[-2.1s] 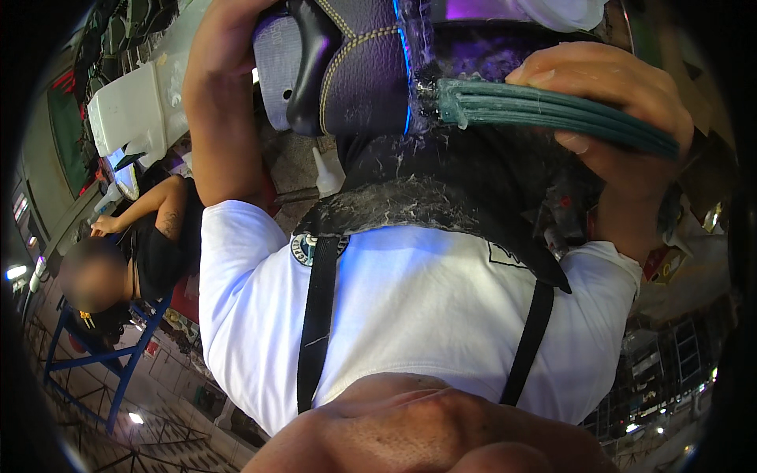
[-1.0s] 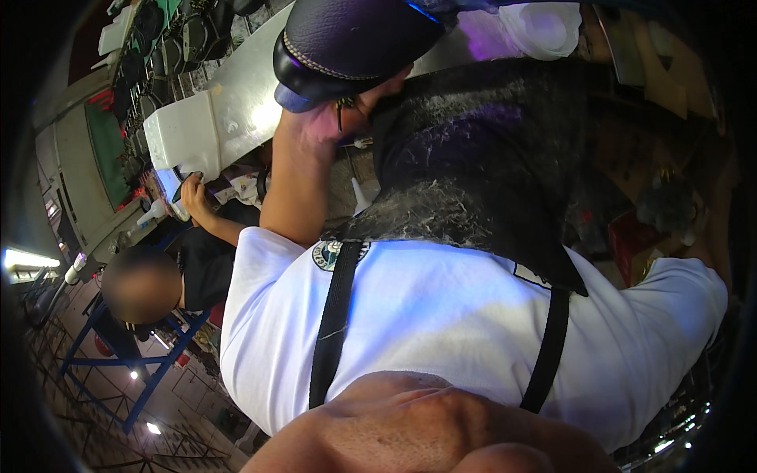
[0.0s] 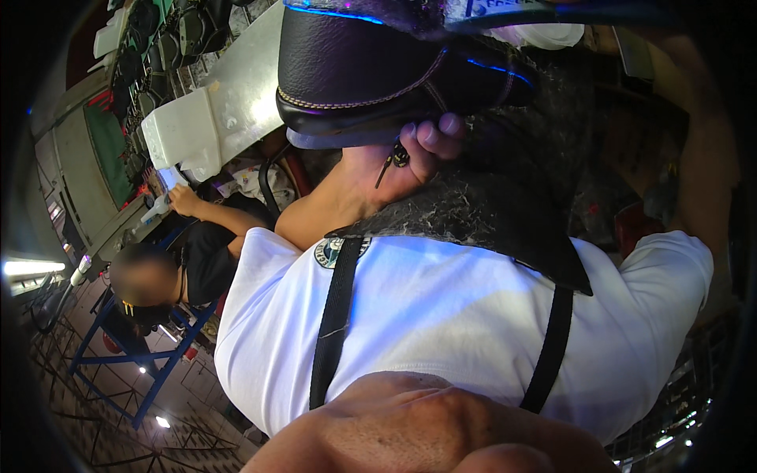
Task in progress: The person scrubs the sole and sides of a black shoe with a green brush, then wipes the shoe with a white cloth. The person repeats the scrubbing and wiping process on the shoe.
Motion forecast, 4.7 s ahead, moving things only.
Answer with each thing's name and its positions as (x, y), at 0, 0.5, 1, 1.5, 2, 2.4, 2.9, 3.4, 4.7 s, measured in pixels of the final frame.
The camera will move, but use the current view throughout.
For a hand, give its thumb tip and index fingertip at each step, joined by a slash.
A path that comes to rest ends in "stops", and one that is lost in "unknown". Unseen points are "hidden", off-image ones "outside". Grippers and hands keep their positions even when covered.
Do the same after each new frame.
black leather shoe: (384, 69) (382, 84) (387, 61) (385, 80) (377, 68) (371, 43) (276, 62) (276, 80) (321, 81)
green brush: (568, 12) (589, 5) outside outside (553, 39) (594, 20) (562, 26) (559, 2) (559, 2)
left hand: (400, 71)/(451, 87) (348, 53)/(384, 49) outside outside outside outside (237, 97)/(253, 50) (233, 112)/(252, 70) (279, 93)/(304, 70)
right hand: (573, 21)/outside (617, 20)/outside outside outside (589, 58)/(536, 20) (624, 38)/outside (556, 33)/(562, 2) (634, 43)/(642, 33) (424, 73)/(393, 56)

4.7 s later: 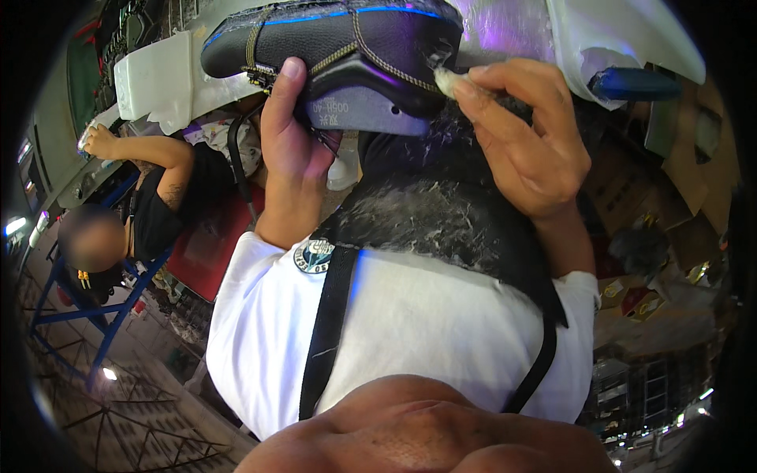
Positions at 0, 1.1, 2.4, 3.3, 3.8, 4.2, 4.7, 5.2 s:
black leather shoe: (337, 57) (347, 66) (339, 71) (333, 70) (312, 63) (333, 73) (339, 63) (341, 61)
small white cloth wad: (448, 82) (452, 90) (451, 87) (433, 62) (414, 52) (451, 75) (684, 118) (482, 107)
left hand: (285, 62)/(319, 38) (291, 61)/(329, 39) (276, 74)/(309, 51) (289, 78)/(316, 40) (273, 76)/(302, 40) (292, 87)/(314, 41) (285, 71)/(313, 41) (268, 69)/(302, 42)
right hand: (469, 95)/(453, 74) (473, 95)/(451, 70) (480, 97)/(459, 78) (481, 94)/(460, 67) (470, 74)/(441, 50) (480, 97)/(455, 71) unknown

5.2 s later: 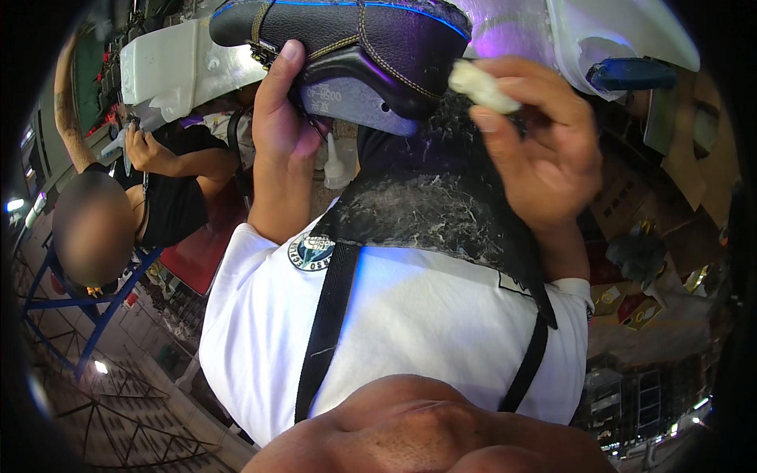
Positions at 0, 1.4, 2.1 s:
black leather shoe: (345, 50) (346, 31) hidden
small white cloth wad: (483, 88) (445, 30) hidden
left hand: (275, 53)/(309, 30) (305, 37)/(330, 11) unknown
right hand: (490, 113)/(514, 80) (474, 81)/(487, 53) (589, 151)/(613, 133)

